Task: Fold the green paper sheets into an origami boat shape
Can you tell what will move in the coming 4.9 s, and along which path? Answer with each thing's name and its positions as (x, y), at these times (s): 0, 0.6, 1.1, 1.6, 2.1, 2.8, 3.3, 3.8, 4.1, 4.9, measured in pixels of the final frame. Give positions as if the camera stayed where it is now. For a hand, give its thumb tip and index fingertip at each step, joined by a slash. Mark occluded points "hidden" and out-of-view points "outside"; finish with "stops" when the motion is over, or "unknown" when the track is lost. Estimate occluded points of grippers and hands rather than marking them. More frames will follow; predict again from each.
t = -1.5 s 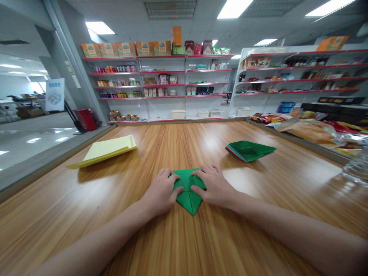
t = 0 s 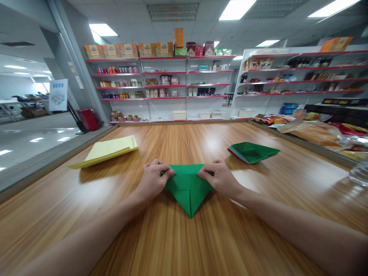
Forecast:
partly folded green paper: (189, 184) (174, 188) (172, 187) (171, 183) (170, 179) (171, 190) (171, 191) (181, 188) (188, 194) (205, 179)
left hand: (174, 170)/(172, 178) (180, 175)/(180, 185) (177, 176)/(179, 186) (174, 177)/(176, 185) (167, 172)/(172, 179) (179, 178)/(181, 187) (178, 182)/(182, 189) (176, 171)/(176, 179) (180, 174)/(179, 185) (176, 170)/(175, 177)
right hand: (198, 172)/(201, 179) (192, 179)/(193, 184) (190, 182)/(190, 183) (190, 181)/(192, 185) (195, 175)/(194, 172) (191, 179)/(190, 181) (190, 180)/(193, 188) (195, 175)/(197, 181) (194, 177)/(194, 186) (199, 171)/(200, 178)

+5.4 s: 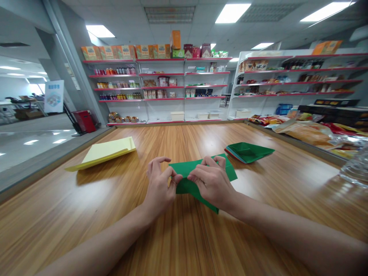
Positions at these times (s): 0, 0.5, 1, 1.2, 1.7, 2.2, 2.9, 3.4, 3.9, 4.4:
partly folded green paper: (206, 179) (210, 180) (208, 183) (203, 186) (191, 189) (181, 195) (169, 194) (168, 193) (179, 163) (178, 162)
left hand: (178, 175)/(176, 181) (176, 172)/(178, 174) (182, 179)/(185, 182) (173, 173)/(175, 179) (174, 173)/(175, 180) (175, 181)/(178, 189) (175, 179)/(172, 191) (174, 178)/(172, 191) (180, 174)/(171, 153) (182, 177)/(170, 160)
right hand: (192, 175)/(192, 182) (194, 174)/(193, 182) (192, 179)/(193, 186) (190, 175)/(196, 181) (192, 174)/(197, 183) (188, 179)/(197, 189) (188, 182)/(189, 185) (187, 181)/(189, 184) (197, 168)/(199, 173) (195, 171)/(197, 176)

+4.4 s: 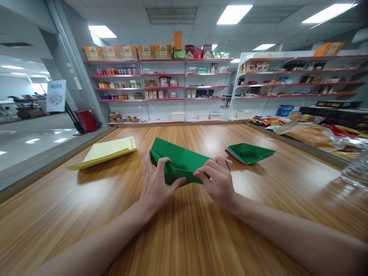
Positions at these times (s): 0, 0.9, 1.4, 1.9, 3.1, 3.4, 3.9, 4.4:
partly folded green paper: (179, 163) (175, 171) (174, 175) (175, 175) (176, 177) (176, 176) stops
left hand: (183, 177)/(171, 160) (181, 188)/(165, 174) (181, 193)/(164, 177) (183, 193)/(166, 177) (184, 196)/(167, 179) (184, 195)/(167, 178) (181, 190)/(163, 179) (182, 192)/(164, 178)

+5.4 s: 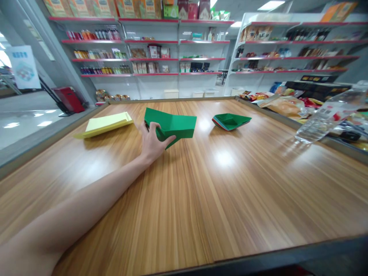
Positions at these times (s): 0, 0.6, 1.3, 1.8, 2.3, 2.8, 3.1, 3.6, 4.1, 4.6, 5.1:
partly folded green paper: (168, 126) (167, 121) (167, 114) (183, 150) (184, 154) (182, 153) (182, 153) (182, 155) (182, 154) (181, 151) (180, 151)
left hand: (174, 137)/(161, 129) (171, 132)/(160, 126) (167, 127)/(152, 113) (176, 146)/(176, 138) (181, 159)/(185, 140) (178, 150)/(181, 138) (181, 153)/(181, 138) (181, 152)/(180, 138) (179, 147)/(180, 136) stops

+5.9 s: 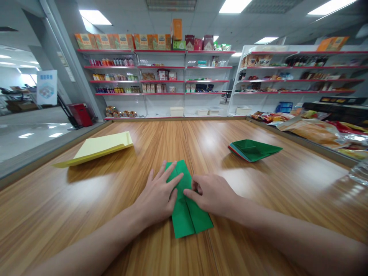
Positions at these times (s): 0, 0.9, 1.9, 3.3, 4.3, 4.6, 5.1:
partly folded green paper: (185, 196) (170, 205) (160, 165) (175, 168) (195, 185) (195, 188) (190, 183)
left hand: (178, 190)/(182, 176) (172, 184)/(172, 193) (169, 176)/(171, 186) (176, 172)/(175, 180) (171, 172)/(170, 178) (170, 174)/(168, 183) (165, 165)/(165, 175)
right hand: (186, 190)/(195, 190) (181, 193)/(188, 202) (186, 180)/(182, 180) (184, 177)/(184, 180) (189, 171)/(188, 176) (187, 175)/(187, 181) (192, 169)/(194, 178)

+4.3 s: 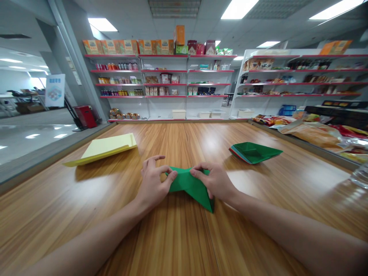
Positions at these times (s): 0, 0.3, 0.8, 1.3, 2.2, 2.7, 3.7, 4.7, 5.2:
partly folded green paper: (197, 184) (197, 186) (192, 183) (189, 198) (171, 201) (167, 197) (169, 193) (188, 200) (201, 197)
left hand: (175, 171)/(173, 177) (173, 173)/(172, 182) (169, 165)/(168, 175) (179, 179)/(179, 186) (172, 189)/(174, 191) (169, 185)/(172, 187) (166, 183)/(170, 185) (175, 178)/(175, 185) (171, 176)/(174, 183)
right hand: (191, 171)/(190, 176) (190, 174)/(190, 180) (194, 169)/(195, 178) (188, 177)/(192, 186) (186, 181)/(193, 193) (187, 180)/(191, 189) (190, 176)/(191, 182) (186, 179)/(188, 187) (189, 179)/(190, 185)

